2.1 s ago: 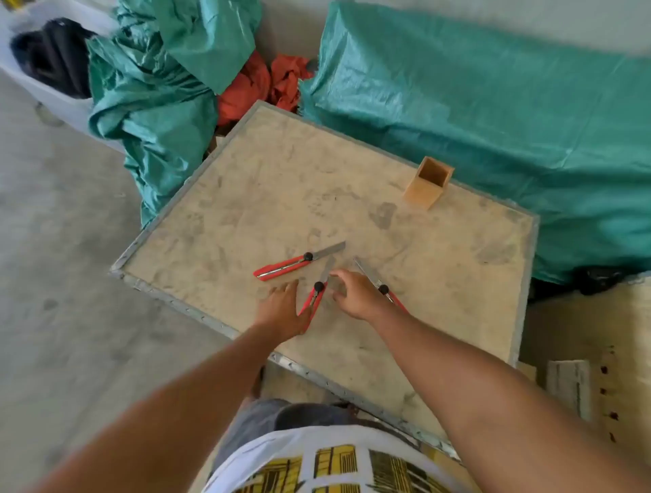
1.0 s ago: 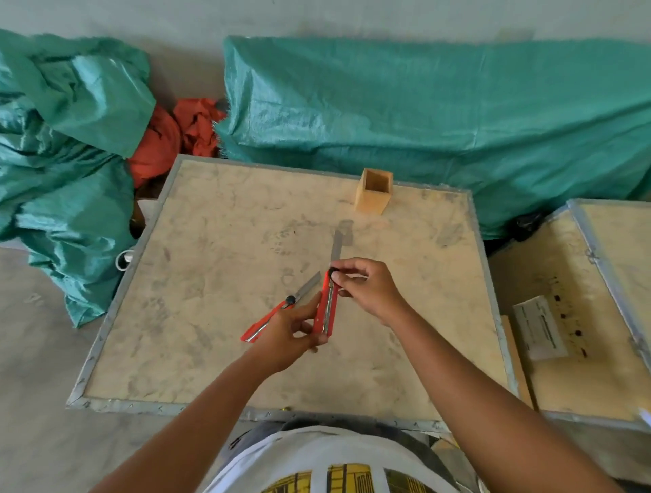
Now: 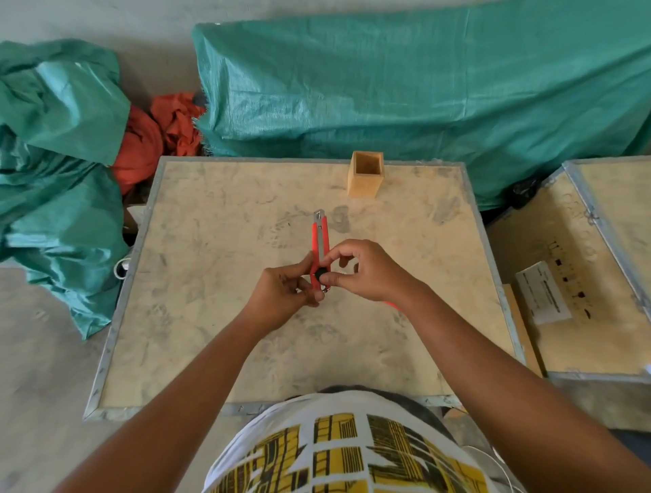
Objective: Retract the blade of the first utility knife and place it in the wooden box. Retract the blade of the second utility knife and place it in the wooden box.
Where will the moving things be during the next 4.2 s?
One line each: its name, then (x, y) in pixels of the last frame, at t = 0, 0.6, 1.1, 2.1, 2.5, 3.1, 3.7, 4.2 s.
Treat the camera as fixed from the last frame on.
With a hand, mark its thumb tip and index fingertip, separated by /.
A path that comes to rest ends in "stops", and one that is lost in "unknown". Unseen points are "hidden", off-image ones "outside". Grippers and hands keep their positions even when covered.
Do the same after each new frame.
red utility knife: (320, 252) (330, 253) (361, 229) (373, 154) stops
red utility knife: (290, 293) (290, 293) (290, 293) (290, 293) (290, 293) (290, 293) (281, 303) (292, 282)
left hand: (317, 296)/(316, 256) (326, 299)/(324, 257) (354, 273)/(356, 230) (364, 177)/(353, 152) (366, 173)/(350, 152) (285, 290)/(275, 270) (271, 327)/(281, 310) (290, 309)/(290, 274)
right hand: (322, 278)/(321, 267) (330, 283)/(327, 269) (366, 224)/(361, 214) (381, 155)/(375, 148) (385, 163)/(384, 151) (307, 288)/(302, 275) (293, 302)/(288, 293) (302, 263)/(300, 252)

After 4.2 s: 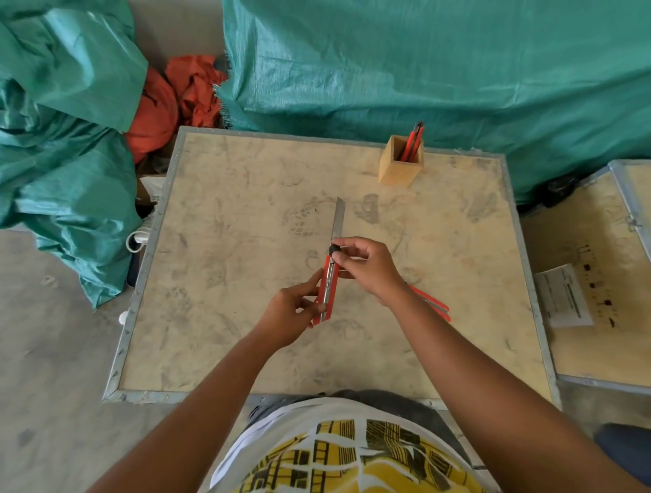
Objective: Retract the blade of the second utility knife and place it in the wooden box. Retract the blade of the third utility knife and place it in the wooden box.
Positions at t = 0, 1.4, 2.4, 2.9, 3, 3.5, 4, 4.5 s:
red utility knife: (330, 280) (371, 250) (389, 223) (438, 118) (437, 112) (405, 134) (405, 141) (405, 141)
left hand: (321, 305)/(322, 268) (365, 292)/(370, 255) (377, 263)/(385, 224) (422, 153)/(425, 124) (419, 145)/(416, 118) (401, 165)/(394, 137) (401, 170)/(385, 145) (393, 282)/(385, 259)
right hand: (337, 257)/(334, 245) (371, 285)/(373, 268) (396, 231)/(390, 218) (442, 128)/(440, 112) (443, 120)/(440, 104) (413, 142)/(405, 131) (427, 165)/(421, 154) (421, 283)/(409, 277)

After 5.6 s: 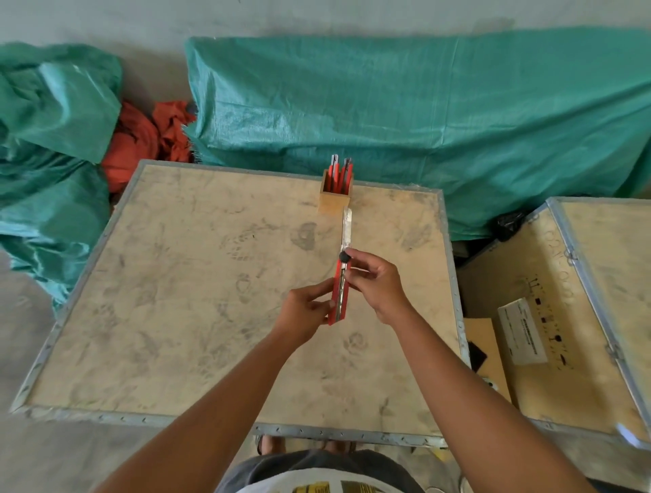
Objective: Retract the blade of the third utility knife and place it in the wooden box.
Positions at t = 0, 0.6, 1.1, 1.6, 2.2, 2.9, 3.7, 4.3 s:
red utility knife: (341, 283) (328, 263) (308, 260) (302, 261) (314, 254) (314, 257) (357, 180) (348, 163)
left hand: (334, 303)/(338, 281) (317, 291)/(321, 268) (295, 290)/(300, 262) (289, 294)/(298, 261) (301, 285)/(309, 254) (302, 294)/(310, 261) (340, 201)/(349, 182) (339, 190)/(318, 156)
right hand: (346, 276)/(344, 251) (329, 273)/(324, 263) (308, 283)/(304, 273) (298, 285)/(298, 274) (307, 278)/(307, 259) (304, 278)/(314, 266) (364, 185)/(358, 162) (352, 167)/(345, 155)

